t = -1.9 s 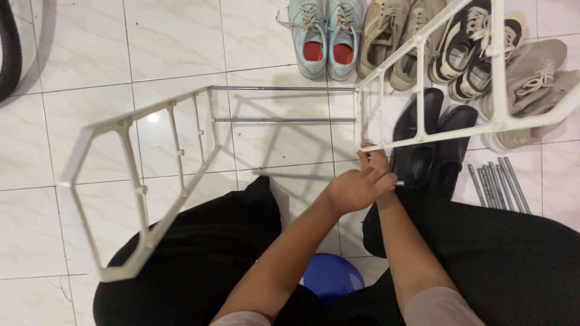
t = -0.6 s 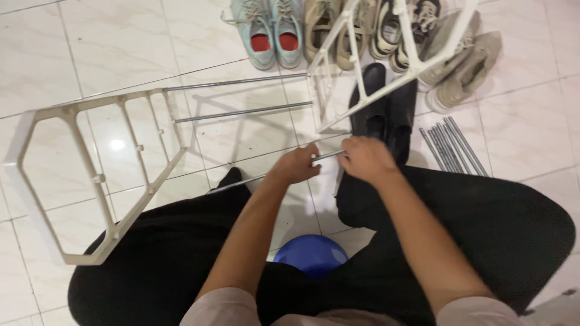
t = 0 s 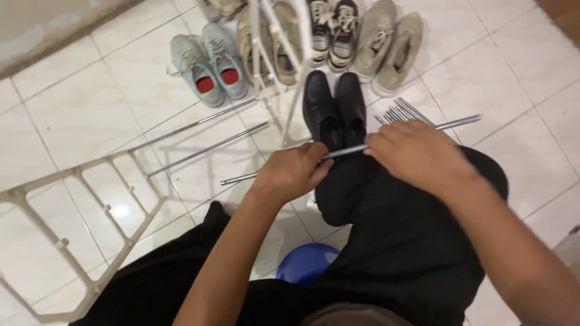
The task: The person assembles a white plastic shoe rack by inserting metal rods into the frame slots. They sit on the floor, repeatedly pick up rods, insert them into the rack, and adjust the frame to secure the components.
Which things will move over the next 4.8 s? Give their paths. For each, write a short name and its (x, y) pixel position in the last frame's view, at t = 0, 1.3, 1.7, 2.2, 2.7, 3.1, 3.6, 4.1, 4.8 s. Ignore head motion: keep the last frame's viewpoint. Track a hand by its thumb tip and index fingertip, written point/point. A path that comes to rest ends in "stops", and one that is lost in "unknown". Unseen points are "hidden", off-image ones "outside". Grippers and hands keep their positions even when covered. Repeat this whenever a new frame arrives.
white plastic rack side frame: (68, 231) (68, 231) (68, 231) (68, 231) (68, 231) (68, 231) (68, 231) (68, 231) (108, 239)
silver metal rod: (353, 149) (460, 168) (421, 175) (414, 178) hidden hidden hidden hidden hidden
left hand: (330, 165)/(320, 156) (392, 136)/(403, 133) (364, 156)/(373, 143) (360, 157)/(369, 145) (379, 133)/(385, 123) (355, 146)/(357, 136) (252, 207)/(241, 201) (185, 211)/(176, 208) (172, 182)/(148, 183)
right hand: (373, 155)/(380, 149) (473, 183)/(473, 179) (435, 190)/(435, 185) (429, 190)/(432, 184) (440, 171)/(445, 164) (444, 121)/(444, 114) (356, 168)/(353, 158) (207, 220)/(204, 201) (197, 174)/(186, 160)

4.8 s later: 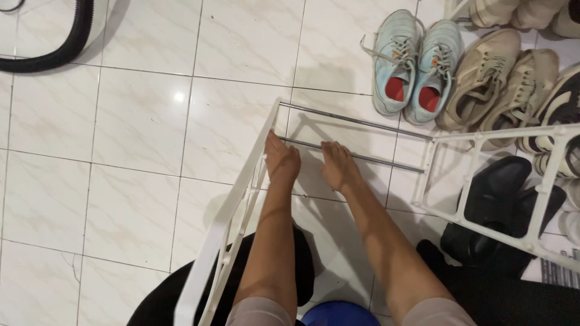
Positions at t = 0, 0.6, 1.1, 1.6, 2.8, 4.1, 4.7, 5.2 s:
white plastic rack side frame: (240, 204) (219, 127) (276, 124) (430, 142) (428, 132) (424, 152) (381, 142) (379, 143)
white plastic rack side frame: (512, 186) (554, 186) outside outside outside outside outside outside
silver metal rod: (353, 155) (385, 181) (450, 223) (503, 247) (478, 259) (480, 271) (459, 252) (450, 248)
silver metal rod: (355, 120) (388, 143) (448, 184) (480, 256) (462, 270) (464, 280) (437, 264) (432, 261)
left hand: (292, 148)/(268, 131) (290, 149)/(288, 143) (331, 179)/(321, 172) (366, 235)/(335, 201) (367, 168)/(357, 191) (382, 202)/(365, 204) (355, 184)/(350, 186) (348, 192)/(344, 192)
right hand: (323, 161)/(324, 140) (339, 171)/(345, 173) (344, 190)/(346, 188) (371, 203)/(377, 196) (367, 209)/(369, 211) (371, 222)/(363, 201) (378, 222)/(407, 228) (378, 212)/(405, 228)

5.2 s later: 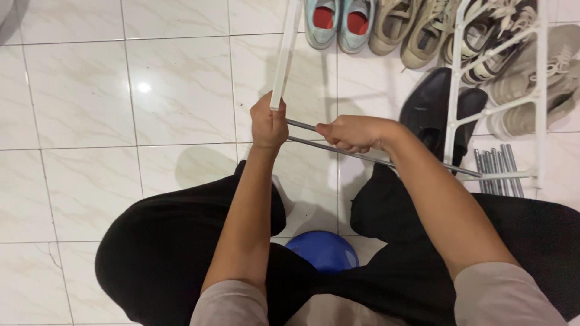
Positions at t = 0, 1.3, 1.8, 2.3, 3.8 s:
white plastic rack side frame: (290, 41) (288, 42) (273, 45) (281, 40) (292, 39)
white plastic rack side frame: (498, 91) (511, 74) (494, 84) (485, 88) (491, 54)
silver metal rod: (382, 148) (397, 141) (382, 132) (370, 132) (363, 114)
silver metal rod: (365, 158) (377, 147) (354, 149) (349, 147) (366, 127)
left hand: (279, 99)/(281, 107) (285, 100)/(291, 107) (256, 94)/(268, 107) (273, 95)/(269, 94) (318, 107)/(304, 96)
right hand: (319, 128)/(346, 141) (301, 129)/(307, 126) (296, 99)/(309, 113) (312, 116)/(326, 115) (457, 144)/(476, 128)

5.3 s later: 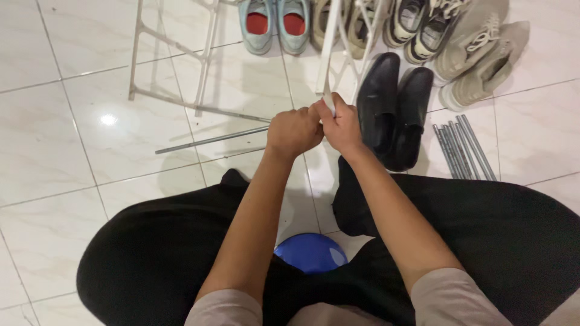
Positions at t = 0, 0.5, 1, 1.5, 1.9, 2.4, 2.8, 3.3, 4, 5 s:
white plastic rack side frame: (349, 41) (340, 46) (348, 48) (364, 49) (355, 41) (358, 53) stops
silver metal rod: (240, 134) (242, 150) (247, 134) (227, 154) (226, 161) (231, 171) (288, 170) (367, 188) outside (438, 204)
left hand: (316, 122)/(312, 118) (323, 139)/(315, 133) (322, 118)/(321, 117) (310, 133)/(300, 138) (304, 123)/(293, 132) (305, 143)/(313, 138) (325, 174)/(310, 165) (379, 204)/(357, 188) (543, 162)/(562, 154) (406, 164)/(409, 163)
right hand: (318, 103)/(323, 102) (318, 116)/(324, 116) (329, 101)/(334, 101) (350, 90)/(352, 94) (335, 103)/(357, 84) (319, 141)/(314, 128) (395, 165)/(386, 158) (498, 231)/(498, 217) outside (461, 248)/(463, 246)

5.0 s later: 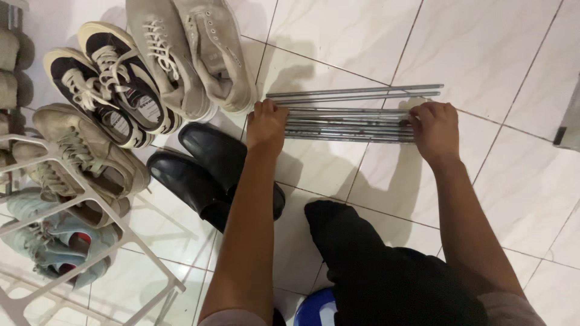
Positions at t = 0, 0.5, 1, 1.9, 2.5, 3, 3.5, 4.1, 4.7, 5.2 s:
white plastic rack side frame: (40, 311) (40, 311) (40, 311) (40, 311) (40, 311) (40, 311) (60, 308) outside outside outside
white plastic rack side frame: (77, 235) (77, 235) (77, 235) (77, 235) (77, 235) (77, 235) (63, 195) (16, 273) (18, 289) (40, 283)
silver metal rod: (156, 269) (156, 269) (156, 269) (156, 269) (156, 269) (168, 274) (192, 229) (183, 266) (197, 276) (210, 272)
left hand: (284, 120)/(285, 115) (281, 120)/(283, 111) (272, 140)/(271, 133) (220, 299)/(216, 294) (179, 317)/(182, 309) (174, 296)/(174, 298) (156, 280)/(160, 278) outside/(140, 323) outside outside
right hand: (413, 117)/(413, 113) (409, 124)/(411, 117) (405, 109)/(407, 104) (319, 272)/(321, 243) outside (162, 299)/(156, 291) (175, 271)/(169, 262) (154, 321)/(162, 309) outside/(184, 320) (174, 325)/(185, 311)

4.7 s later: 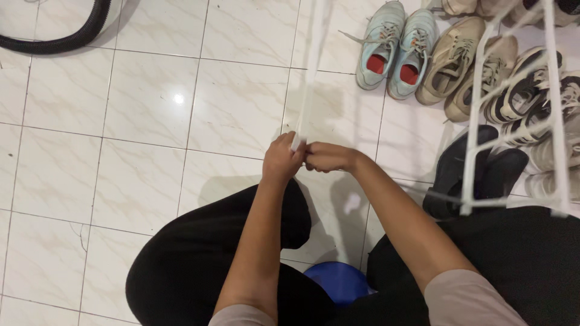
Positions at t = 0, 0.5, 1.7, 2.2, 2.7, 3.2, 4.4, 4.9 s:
white plastic rack side frame: (313, 59) (315, 66) hidden (258, 58) (304, 72) (311, 77) (329, 82) (329, 82)
white plastic rack side frame: (517, 104) (515, 115) (529, 120) (526, 112) (524, 105) (511, 103) (484, 123) (469, 130)
silver metal rod: (382, 179) (379, 187) (392, 186) (380, 178) (378, 174) (367, 165) (335, 168) (321, 169)
left hand: (302, 141)/(297, 143) (299, 126)/(293, 149) (277, 121)/(276, 138) (252, 115)/(259, 138) (289, 144)/(276, 140) (297, 161)/(294, 145) (299, 158)/(294, 146) (361, 195)/(368, 182)
right hand: (299, 156)/(303, 166) (300, 159)/(304, 164) (296, 155)/(309, 166) (293, 155)/(307, 168) (298, 149)/(311, 158) (303, 147)/(309, 147) (391, 197)/(398, 188) (397, 203)/(397, 203)

